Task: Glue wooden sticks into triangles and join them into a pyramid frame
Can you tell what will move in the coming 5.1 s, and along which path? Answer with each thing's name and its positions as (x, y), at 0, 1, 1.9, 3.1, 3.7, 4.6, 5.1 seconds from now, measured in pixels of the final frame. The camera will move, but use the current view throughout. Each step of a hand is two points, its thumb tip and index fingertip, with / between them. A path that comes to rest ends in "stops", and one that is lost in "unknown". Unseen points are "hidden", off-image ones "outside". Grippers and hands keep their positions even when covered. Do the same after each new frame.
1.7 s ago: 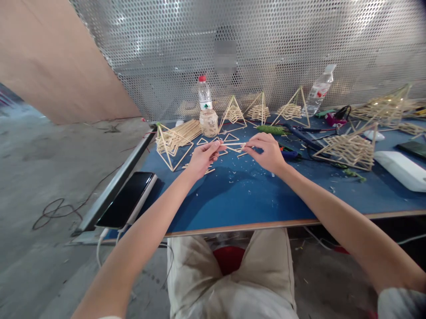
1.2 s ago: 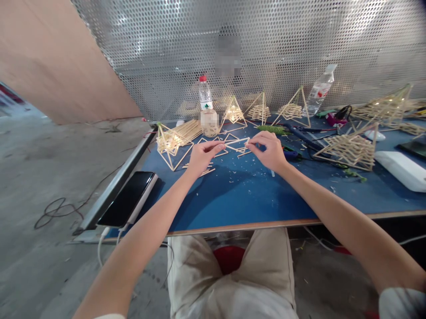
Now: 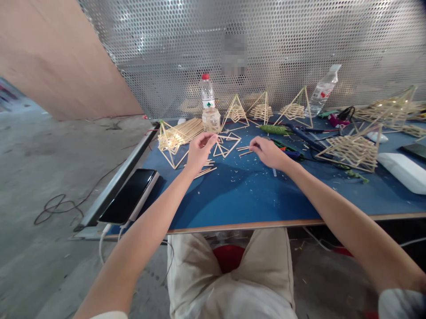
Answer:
wooden stick triangle: (228, 144) (223, 145) (223, 132) stops
left hand: (218, 135)/(218, 138) (215, 134)/(217, 136) (210, 131)/(211, 135) stops
right hand: (250, 149)/(249, 152) (244, 162)/(238, 153) (247, 154)/(249, 163) (243, 164)/(242, 165) (248, 165)/(245, 170) (250, 164)/(245, 169) (246, 163)/(241, 163)

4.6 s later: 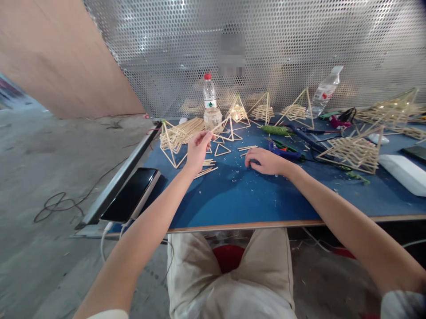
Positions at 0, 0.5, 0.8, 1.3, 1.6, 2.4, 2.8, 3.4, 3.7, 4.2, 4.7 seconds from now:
wooden stick triangle: (224, 129) (224, 130) (224, 129) (225, 130) (225, 131) (228, 133) (227, 138) (236, 147) (237, 149) (234, 153) (232, 154)
left hand: (212, 132)/(214, 137) (212, 131)/(214, 138) (213, 132)/(214, 137) (212, 132)/(214, 138) (213, 132)/(215, 138) (213, 133)/(215, 136) (214, 133)/(215, 137) (224, 142)/(225, 143) (227, 144)/(227, 144) stops
right hand: (251, 164)/(247, 169) (247, 163)/(242, 163) (247, 160)/(242, 159) (244, 161)/(245, 165) (244, 163)/(245, 165) (249, 152)/(250, 157) (244, 159)/(244, 162) (248, 148)/(246, 142) (249, 146)/(247, 146) (247, 152)/(246, 153) (243, 156)/(244, 159)

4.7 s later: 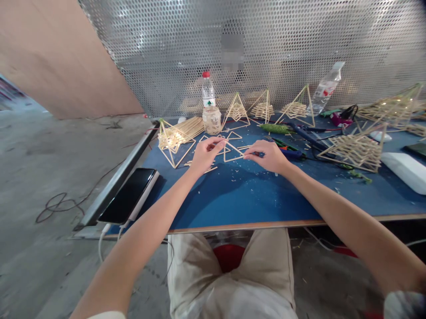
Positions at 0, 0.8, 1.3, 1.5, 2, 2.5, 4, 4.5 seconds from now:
wooden stick triangle: (231, 153) (236, 149) (238, 143) (242, 136) (239, 140) stops
left hand: (227, 142)/(227, 143) (227, 144)/(228, 144) (227, 140)/(225, 137) (232, 148)/(231, 148) (235, 152)/(234, 155) (232, 149)/(230, 152) stops
right hand: (243, 156)/(243, 158) (247, 146)/(246, 147) (250, 141)/(250, 143) (253, 136)/(254, 139) (252, 138)/(251, 141) (249, 148)/(250, 148) (249, 147)/(250, 148) (248, 149)/(250, 152)

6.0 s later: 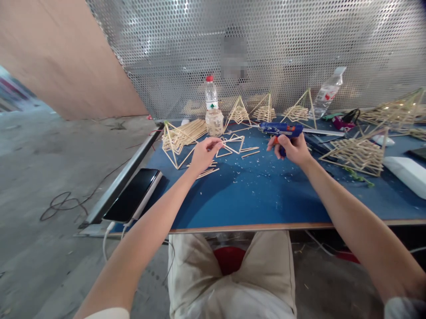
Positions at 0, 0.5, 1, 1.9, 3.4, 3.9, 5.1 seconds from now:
wooden stick triangle: (234, 144) (235, 151) (236, 154) (236, 154) (226, 133) (232, 134) (217, 144)
blue hot glue gun: (282, 132) (277, 140) (275, 143) (274, 143) (275, 133) (271, 135) (255, 154)
left hand: (223, 143)/(224, 145) (224, 149)/(225, 152) (225, 152)/(226, 155) (225, 152)/(226, 156) (218, 141)/(218, 143) (225, 145)/(223, 147) (228, 145)/(228, 150)
right hand: (277, 135)/(272, 145) (275, 141)/(275, 153) (272, 143)/(276, 157) (271, 144)/(278, 157) (265, 138)/(268, 142) (259, 141)/(263, 144) (248, 160)/(257, 159)

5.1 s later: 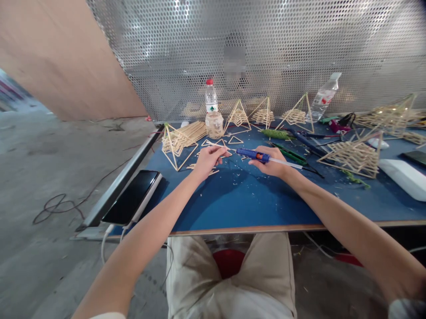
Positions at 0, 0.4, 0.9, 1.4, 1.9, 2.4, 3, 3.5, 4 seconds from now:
wooden stick triangle: (218, 146) (218, 146) (218, 146) (218, 146) (221, 152) (236, 153) (227, 148) (219, 147) (216, 148)
blue hot glue gun: (255, 156) (255, 156) (256, 156) (255, 156) (265, 142) (268, 141) (271, 141) (268, 143) (264, 144)
left hand: (228, 148)/(228, 152) (229, 149)/(229, 152) (230, 149)/(229, 153) (229, 148)/(229, 153) (232, 152)/(230, 157) (239, 164)/(238, 167) (225, 155)/(226, 161) (224, 152)/(222, 158) (224, 148)/(221, 155)
right hand: (248, 162)/(257, 161) (247, 162)/(256, 162) (248, 162)/(255, 162) (247, 161)/(254, 161) (252, 149)/(262, 151) unknown

